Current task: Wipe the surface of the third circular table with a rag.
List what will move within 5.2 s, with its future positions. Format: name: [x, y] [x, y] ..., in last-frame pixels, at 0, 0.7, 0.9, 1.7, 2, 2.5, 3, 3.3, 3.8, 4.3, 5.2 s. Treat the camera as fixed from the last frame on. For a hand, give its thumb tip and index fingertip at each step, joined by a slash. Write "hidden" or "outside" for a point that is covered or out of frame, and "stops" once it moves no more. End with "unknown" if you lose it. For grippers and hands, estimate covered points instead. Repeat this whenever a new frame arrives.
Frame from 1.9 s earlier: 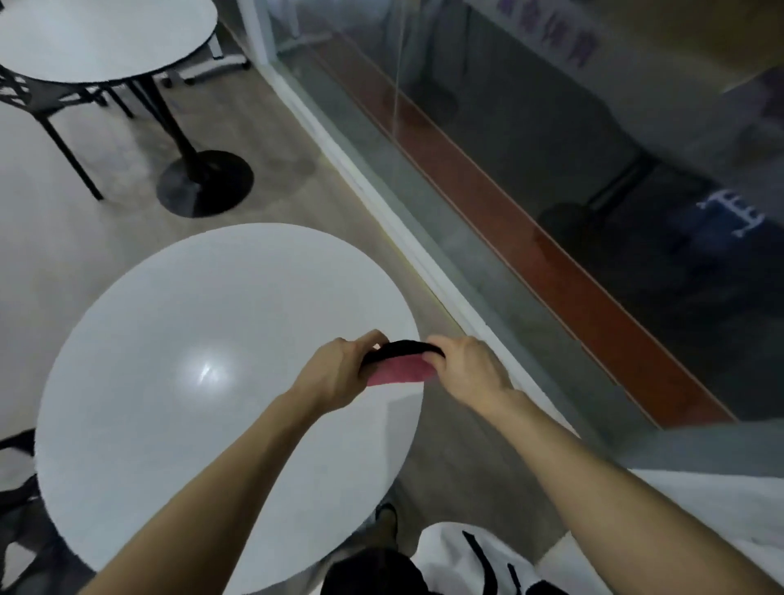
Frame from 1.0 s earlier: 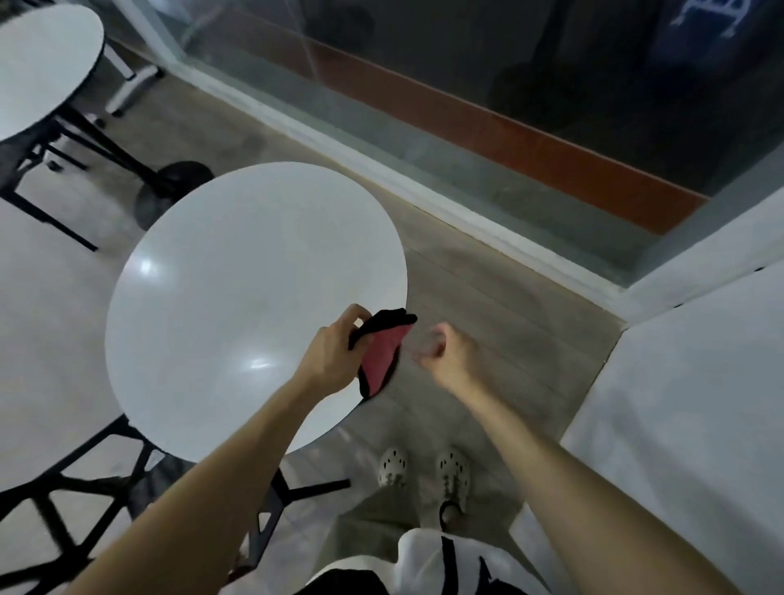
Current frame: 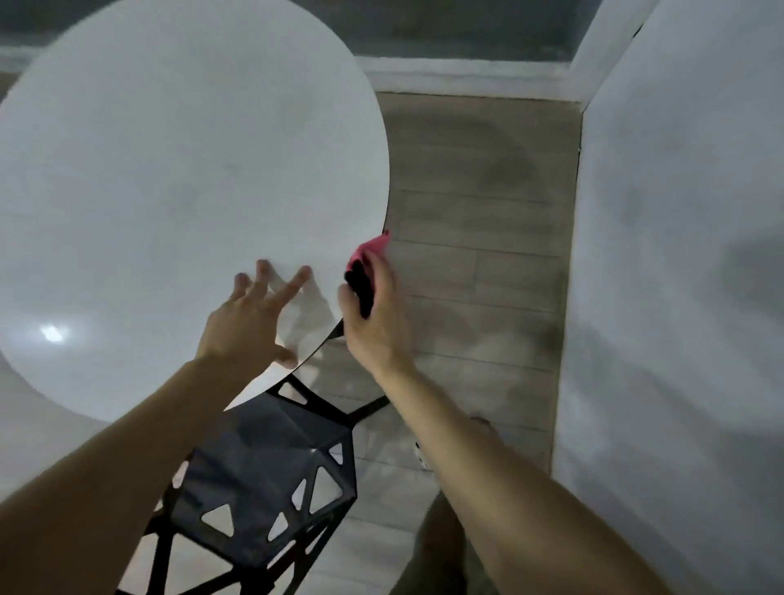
pink rag with black trim: [364, 267] [310, 354] [351, 269] [323, 329] [372, 225] [357, 275] [374, 225] [354, 81] [336, 45] [310, 22] [283, 14]
left hand: [298, 362]/[309, 257] [295, 389]/[314, 282] [275, 388]/[313, 281] [271, 383]/[309, 277] [272, 378]/[305, 274] [273, 375]/[303, 270] [315, 188]/[302, 99] [333, 158]/[318, 55] [324, 163]/[316, 43] [325, 157]/[313, 31] [328, 159]/[298, 43]
right hand: [345, 281]/[364, 252] [310, 365]/[330, 338] [350, 276]/[367, 255] [321, 330]/[336, 310] [371, 226]/[380, 205] [352, 273]/[374, 242] [368, 231]/[379, 190] [362, 90]/[351, 53] [337, 40]/[333, 6] [314, 5]/outside [291, 17]/outside

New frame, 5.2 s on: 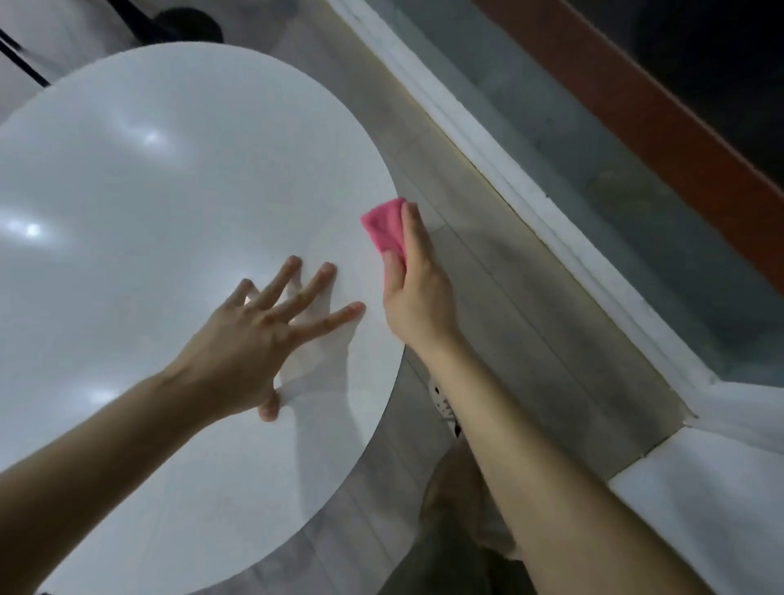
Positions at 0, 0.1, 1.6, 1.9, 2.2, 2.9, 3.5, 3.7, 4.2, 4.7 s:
pink rag with black trim: [387, 229] [362, 156] [273, 76] [306, 90] [198, 59] [212, 42] [197, 38] [80, 77] [56, 91] [19, 122]
left hand: [283, 423]/[358, 293] [306, 410]/[359, 294] [329, 209]/[285, 102] [329, 206]/[282, 100] [330, 195]/[282, 98] [201, 110]/[102, 74] [197, 113]/[89, 71] [192, 113]/[82, 71] [190, 115]/[82, 79] [74, 126]/outside
right hand: [388, 244]/[411, 197] [369, 162]/[376, 116] [287, 77]/[265, 50] [309, 95]/[292, 58] [203, 54]/[180, 32] [225, 46]/[191, 26] [202, 42]/[172, 27] [81, 71]/[49, 68] [65, 83]/[28, 88] [28, 114]/outside

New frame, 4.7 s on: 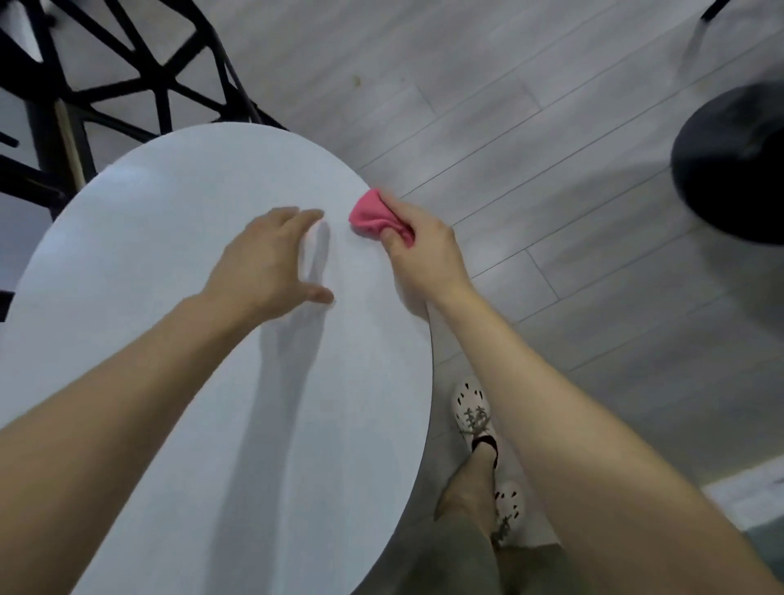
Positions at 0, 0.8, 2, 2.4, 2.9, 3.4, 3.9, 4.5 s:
pink rag with black trim: [377, 217] [393, 238] [289, 146] [305, 145] [280, 134] [244, 125] [178, 130] [44, 236]
left hand: [343, 300]/[324, 202] [343, 291]/[308, 183] [340, 275]/[298, 170] [261, 190]/[198, 161] [260, 197]/[170, 154] [255, 193]/[163, 147] [251, 197]/[162, 151] [253, 204]/[164, 159]
right hand: [385, 227]/[378, 184] [394, 248]/[386, 202] [294, 149]/[274, 125] [310, 147]/[285, 126] [283, 134]/[258, 118] [252, 127]/[223, 116] [188, 128]/[158, 123] [72, 225]/[56, 247]

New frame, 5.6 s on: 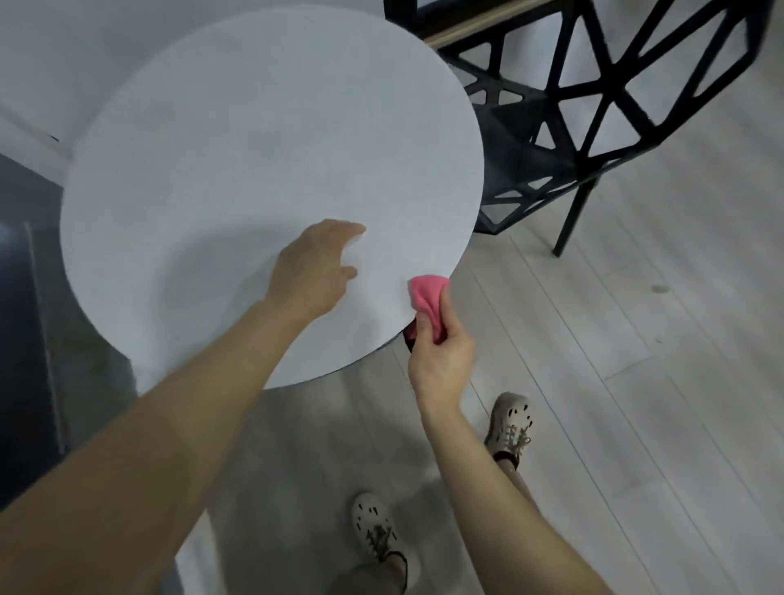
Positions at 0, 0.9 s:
pink rag with black trim: [428, 303] [186, 394]
left hand: [353, 271]/[360, 226] [185, 401]/[174, 403]
right hand: [426, 312]/[447, 284] [220, 376]/[229, 341]

